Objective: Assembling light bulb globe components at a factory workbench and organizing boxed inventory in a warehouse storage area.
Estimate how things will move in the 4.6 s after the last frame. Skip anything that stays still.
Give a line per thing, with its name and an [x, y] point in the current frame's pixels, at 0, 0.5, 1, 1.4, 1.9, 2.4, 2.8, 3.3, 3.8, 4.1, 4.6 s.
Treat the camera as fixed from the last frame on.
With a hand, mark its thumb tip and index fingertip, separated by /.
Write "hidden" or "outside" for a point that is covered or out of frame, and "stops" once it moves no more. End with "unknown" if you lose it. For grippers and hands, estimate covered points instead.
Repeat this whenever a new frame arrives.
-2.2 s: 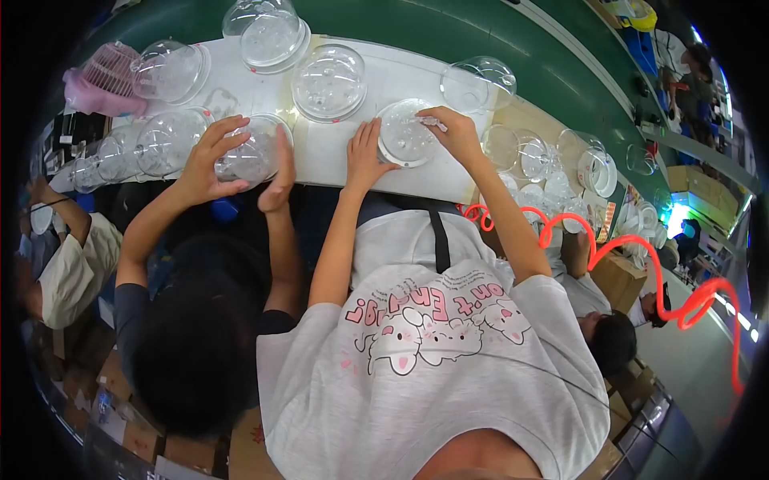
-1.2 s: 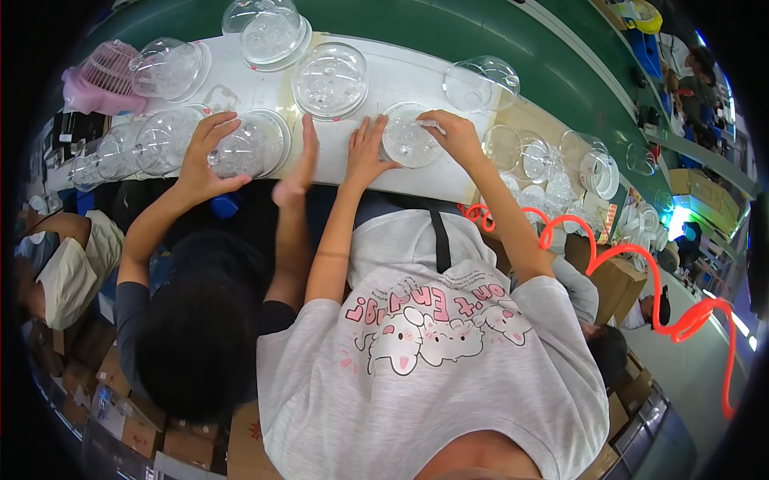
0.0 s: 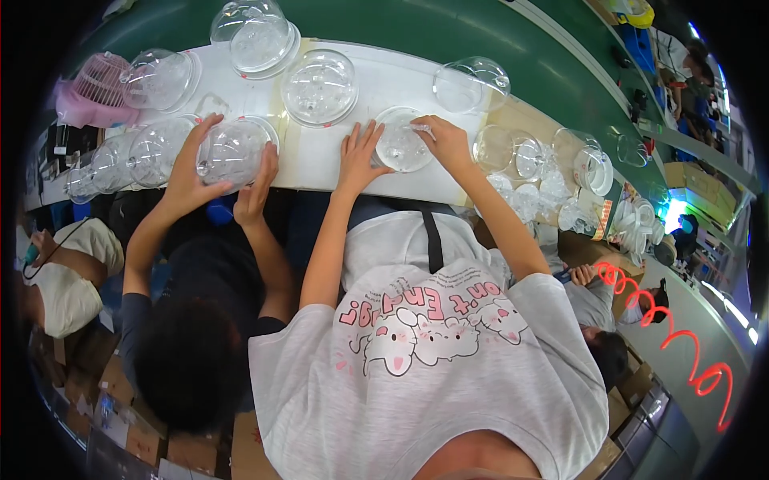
clear dome cover with knob: [471, 85] [471, 85] [471, 106] [426, 142] [415, 141] stops
right hand: [419, 132]/[418, 126] [498, 73]/[519, 75] [526, 107]/[540, 119] [446, 144]/[463, 142] [429, 138]/[446, 138] [423, 134]/[441, 136] [428, 133]/[443, 137] [435, 120]/[449, 126] [434, 132]/[449, 136] [428, 137]/[443, 140] [426, 142]/[441, 146]

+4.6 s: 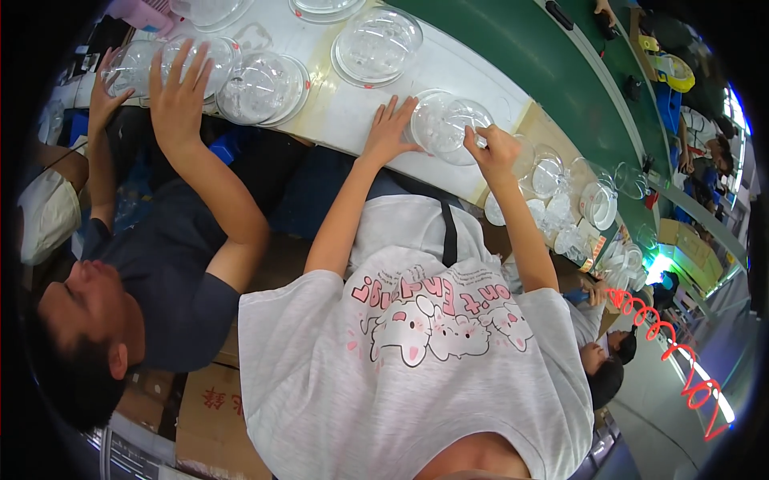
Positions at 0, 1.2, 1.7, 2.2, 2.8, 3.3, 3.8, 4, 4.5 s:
clear dome cover with knob: [453, 127] [445, 126] [418, 131] [294, 119] [271, 85] stops
white ring base: [436, 121] [436, 121] [412, 125] [308, 106] [286, 82] stops
clear ornament on white disc: [440, 122] [440, 122] [414, 128] [301, 112] [273, 87] stops
white ring base: hidden [603, 205] [603, 205] [603, 205] [603, 205] [606, 209] [594, 210] [596, 209] [526, 93]
left hand: [420, 149]/[417, 102] [414, 149]/[413, 104] [390, 157]/[381, 113] [304, 142]/[276, 123] [289, 115]/[254, 114] [354, 134]/[350, 126] [360, 131]/[357, 124] [374, 126]/[371, 120] [502, 96]/[488, 85]
right hand: [467, 129]/[481, 136] [454, 168]/[499, 131] [431, 160]/[447, 140] [333, 129]/[334, 103] [533, 143]/[536, 137] [608, 199]/[609, 200] [583, 214]/[583, 212] [602, 222]/[603, 225] [540, 139]/[538, 135]

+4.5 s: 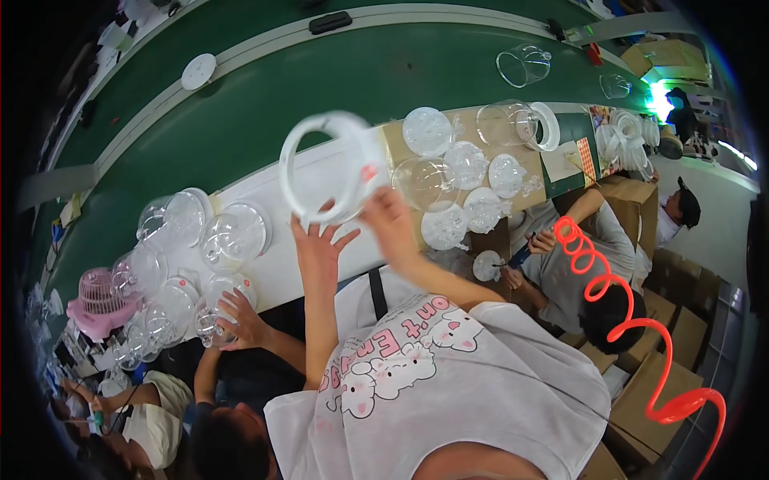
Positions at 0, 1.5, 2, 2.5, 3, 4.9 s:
white ring base: [333, 168] [334, 217] [329, 221] [321, 231] [324, 228] [331, 219]
clear ornament on white disc: [428, 131] [323, 199] [327, 225] [317, 238] [334, 223] [334, 216]
left hand: [306, 217]/[305, 200] [333, 246]/[304, 211] [341, 246]/[301, 220] [303, 238]/[321, 220] [319, 238]/[301, 226] [326, 242]/[313, 229]
right hand: [368, 204]/[368, 197] [350, 188]/[346, 178] [351, 229]/[345, 225] [337, 239]/[338, 214] [346, 207]/[338, 203] [343, 202]/[338, 196]

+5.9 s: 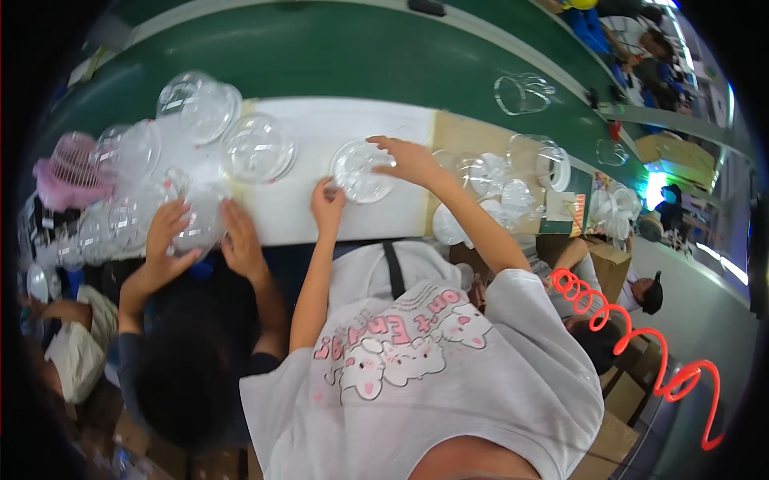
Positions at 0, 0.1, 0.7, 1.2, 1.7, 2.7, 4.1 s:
white ring base: [363, 172] [347, 176] stops
clear ornament on white disc: [364, 169] [349, 176] stops
clear dome cover with knob: [524, 94] [524, 94] [516, 91] [452, 104] [349, 185] [341, 187] [343, 188]
left hand: [339, 189]/[331, 178] [339, 191]/[331, 180] [321, 202]/[313, 190] [324, 201]/[312, 183] [328, 194]/[320, 175] stops
right hand: [379, 164]/[376, 144] [411, 138]/[410, 114] [537, 82]/[551, 88] [497, 111]/[510, 103] [372, 188]/[374, 175] stops

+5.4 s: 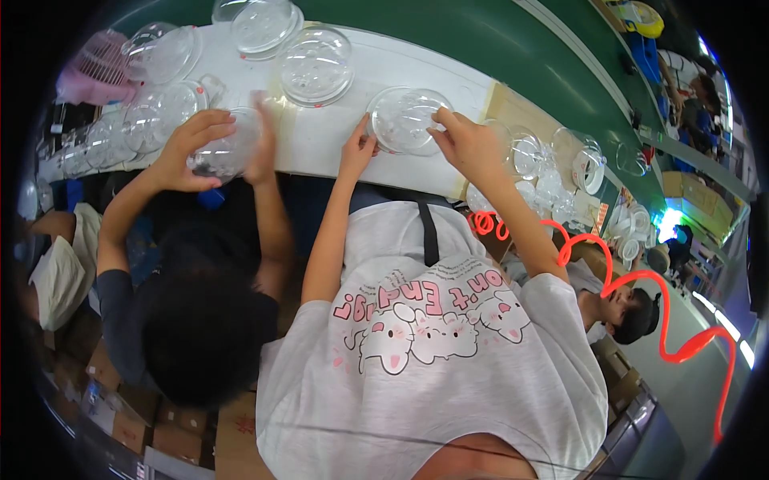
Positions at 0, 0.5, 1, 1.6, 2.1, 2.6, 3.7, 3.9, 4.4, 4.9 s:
white ring base: [398, 120] [398, 120] [398, 120] [398, 120] [398, 120] [398, 120] [389, 121] [358, 132] stops
clear ornament on white disc: [401, 120] [401, 120] [401, 120] [401, 120] [401, 120] [401, 120] [394, 123] [358, 133] [352, 132] [352, 132]
clear dome cover with knob: [412, 120] [421, 121] [418, 121] [412, 120] [412, 119] [408, 118] [403, 124] [362, 134] [355, 133] [355, 133]
left hand: [376, 138]/[368, 114] [376, 145]/[362, 111] [378, 142]/[359, 107] [387, 147]/[370, 108] [384, 151]/[373, 110] [391, 152]/[376, 110] [381, 156]/[362, 115] [340, 168]/[319, 134] [320, 193]/[320, 183] [373, 204]/[370, 213]
right hand: [433, 132]/[439, 122] [424, 129]/[430, 111] [423, 131]/[434, 108] [443, 123]/[463, 101] [433, 122]/[447, 113] [428, 124]/[444, 117] [422, 144]/[427, 131] [387, 158]/[393, 135] [584, 169]/[582, 166] [587, 203]/[586, 202]

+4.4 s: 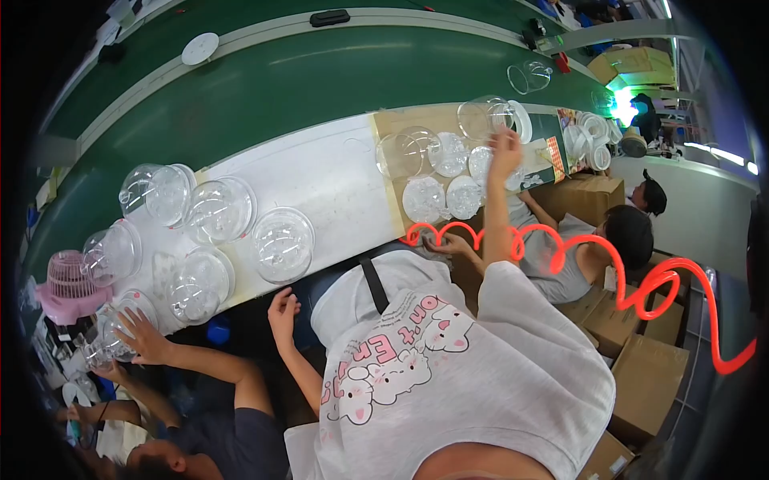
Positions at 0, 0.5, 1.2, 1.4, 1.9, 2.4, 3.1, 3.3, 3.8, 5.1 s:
white ring base: [515, 121] [515, 121] [514, 124] [517, 125] [561, 118] [450, 159] [345, 197] [338, 201] [334, 217] [330, 222]
white ring base: [523, 122] [523, 122] [522, 124] [525, 126] [573, 124] [482, 162] [427, 114] [357, 114] [342, 152] [339, 157]
clear ornament on white disc: [424, 198] [424, 198] [424, 198] [424, 198] [424, 198] [424, 198] [424, 198] [424, 198] [424, 198] [366, 228]
left hand: [293, 297]/[289, 289] [329, 291]/[333, 298] [357, 272]/[360, 269] [359, 263]/[361, 258] [356, 251]/[358, 243] [416, 231]/[409, 195] [365, 229]/[358, 215] [350, 230]/[351, 219] [330, 249]/[338, 241] [371, 240]/[346, 201]
right hand: [496, 133]/[494, 131] [530, 153]/[528, 152] [500, 147]/[507, 137] [501, 144]/[508, 140] [543, 127]/[551, 129] [456, 192]/[457, 176] [441, 107]/[450, 97] [366, 105]/[375, 96] [351, 157]/[352, 164] [394, 214]/[396, 202]

